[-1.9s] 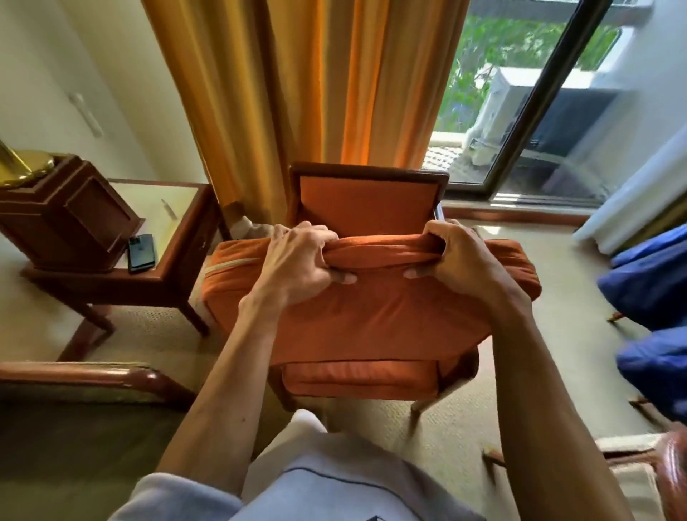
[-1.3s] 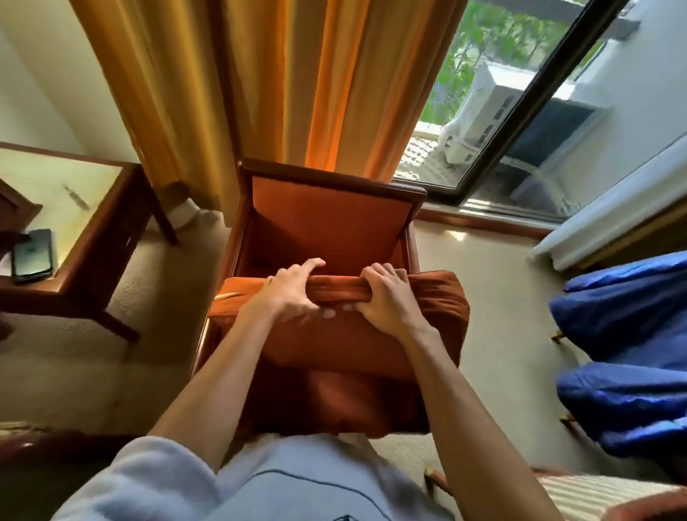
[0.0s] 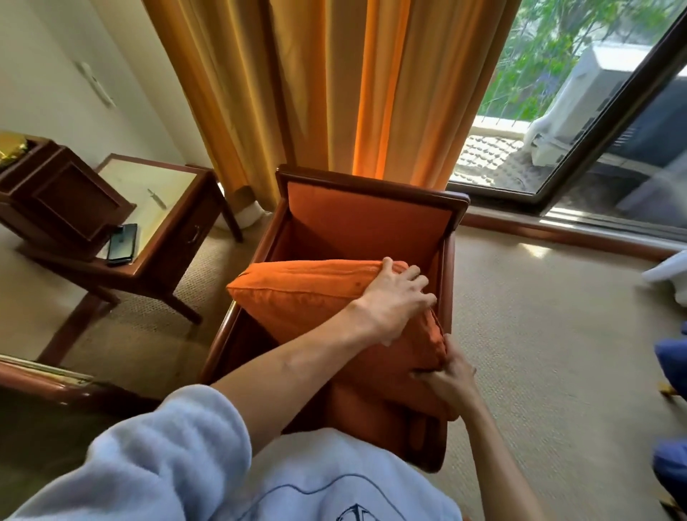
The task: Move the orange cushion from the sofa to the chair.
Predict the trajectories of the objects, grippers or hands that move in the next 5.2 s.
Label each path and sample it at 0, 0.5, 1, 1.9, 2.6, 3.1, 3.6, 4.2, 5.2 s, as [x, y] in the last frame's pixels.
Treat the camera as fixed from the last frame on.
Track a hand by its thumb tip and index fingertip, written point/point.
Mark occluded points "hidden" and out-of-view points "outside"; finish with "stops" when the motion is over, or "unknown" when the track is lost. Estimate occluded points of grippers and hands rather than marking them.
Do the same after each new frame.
orange cushion: [343, 322] [343, 315] [318, 296] [294, 298] [352, 302] [343, 319] [354, 253] [363, 247] [359, 242]
left hand: [388, 339]/[429, 299] [284, 321]/[293, 264] [241, 299]/[251, 248] [229, 273]/[247, 223] [264, 273]/[277, 241] [282, 310]/[292, 279] [303, 229]/[305, 192] [327, 216]/[329, 184] [315, 211]/[324, 176]
right hand: [410, 376]/[430, 348] [345, 322]/[350, 287] [351, 304]/[360, 247] [328, 327]/[341, 276] [405, 308]/[407, 282] [394, 324]/[387, 292] [396, 239]/[402, 208] [389, 229]/[402, 199] [399, 223]/[394, 192]

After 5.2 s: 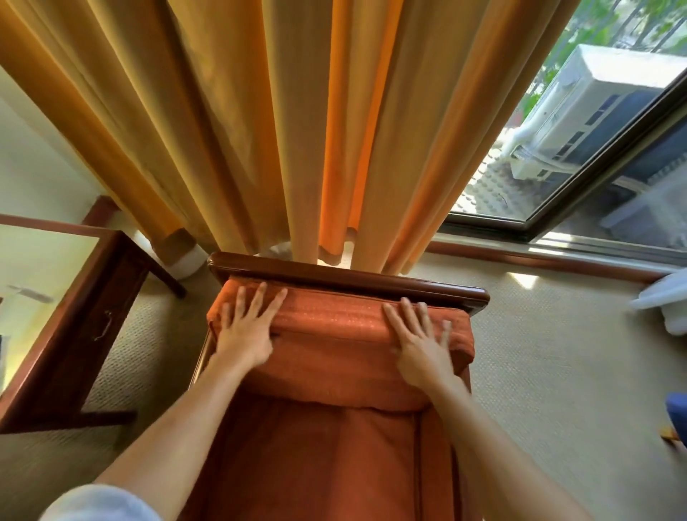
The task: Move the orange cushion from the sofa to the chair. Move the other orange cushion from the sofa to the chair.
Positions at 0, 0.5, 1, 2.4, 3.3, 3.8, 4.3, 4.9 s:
left hand: [273, 337]/[282, 284] [299, 313]/[270, 278] [396, 445]/[339, 358] unknown
right hand: [399, 348]/[389, 302] [396, 330]/[415, 297] [418, 480]/[432, 391] unknown

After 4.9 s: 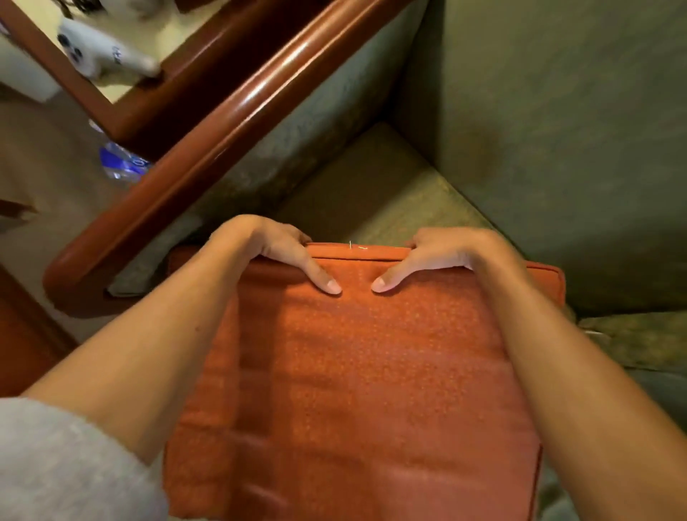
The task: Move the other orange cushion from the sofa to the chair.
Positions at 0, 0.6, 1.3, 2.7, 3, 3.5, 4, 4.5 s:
orange cushion: [363, 381] outside outside outside hidden hidden outside outside
left hand: [338, 299]/[320, 261] outside/[405, 495] outside unknown
right hand: [375, 293]/[400, 282] outside outside unknown

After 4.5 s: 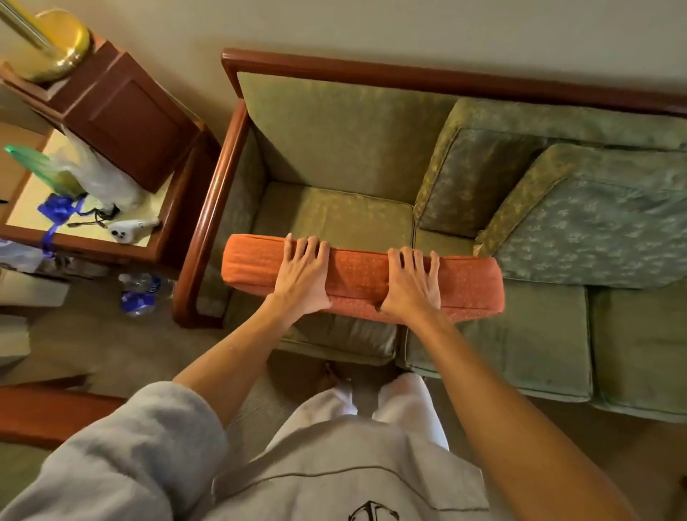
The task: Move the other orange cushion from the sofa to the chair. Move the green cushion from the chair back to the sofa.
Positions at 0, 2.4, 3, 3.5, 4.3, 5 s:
orange cushion: [360, 281] outside outside outside outside outside
green patterned cushion: [88, 515] [88, 515] [88, 515] [88, 515] [88, 515] outside

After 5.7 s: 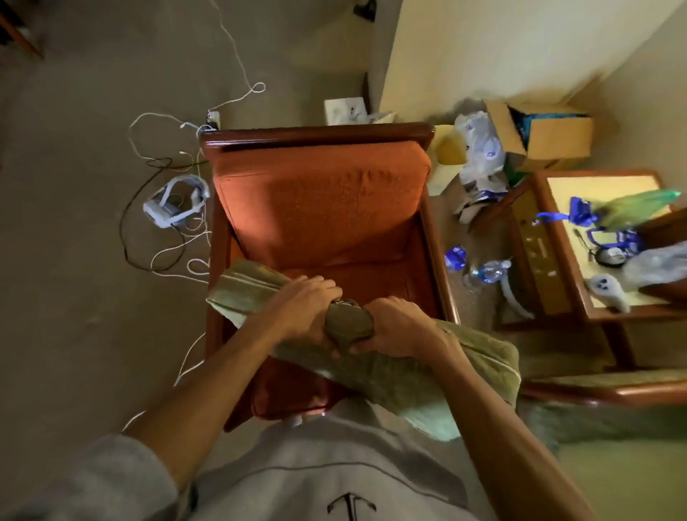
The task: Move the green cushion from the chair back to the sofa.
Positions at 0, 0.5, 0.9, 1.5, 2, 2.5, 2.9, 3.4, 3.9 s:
green patterned cushion: [365, 349] [421, 416] outside outside outside outside outside outside outside
left hand: [344, 358]/[335, 311] outside/[457, 466] outside outside outside outside outside outside outside
right hand: [348, 351]/[361, 327] outside/[466, 485] outside outside outside outside outside outside outside

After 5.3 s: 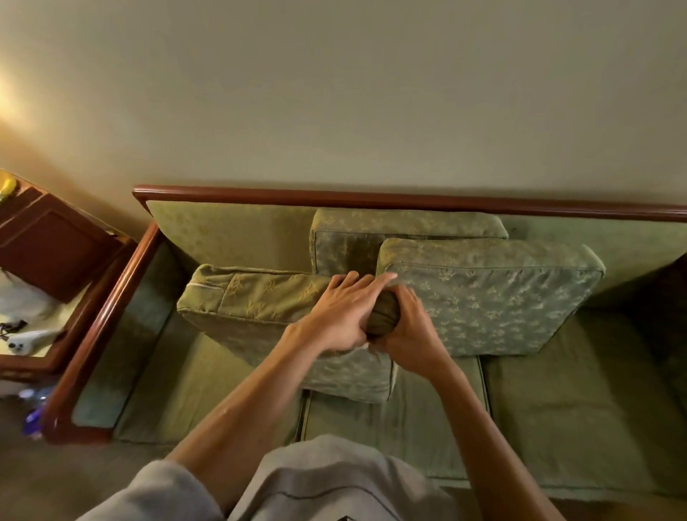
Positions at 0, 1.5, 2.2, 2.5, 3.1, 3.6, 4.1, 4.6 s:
green patterned cushion: [295, 328] [298, 357] [215, 271] [239, 266] [245, 257] [237, 259] stops
left hand: [368, 344]/[393, 270] [249, 358]/[248, 308] [141, 259]/[144, 218] [190, 250]/[188, 214] [202, 237]/[202, 203] [164, 212]/[159, 201] [261, 253]/[249, 194] [576, 456]/[548, 335]
right hand: [366, 338]/[379, 294] [310, 355]/[315, 315] [204, 251]/[207, 222] [234, 249]/[245, 213] [237, 243]/[254, 210] [171, 212]/[223, 200] [234, 255]/[312, 231] [561, 448]/[603, 409]

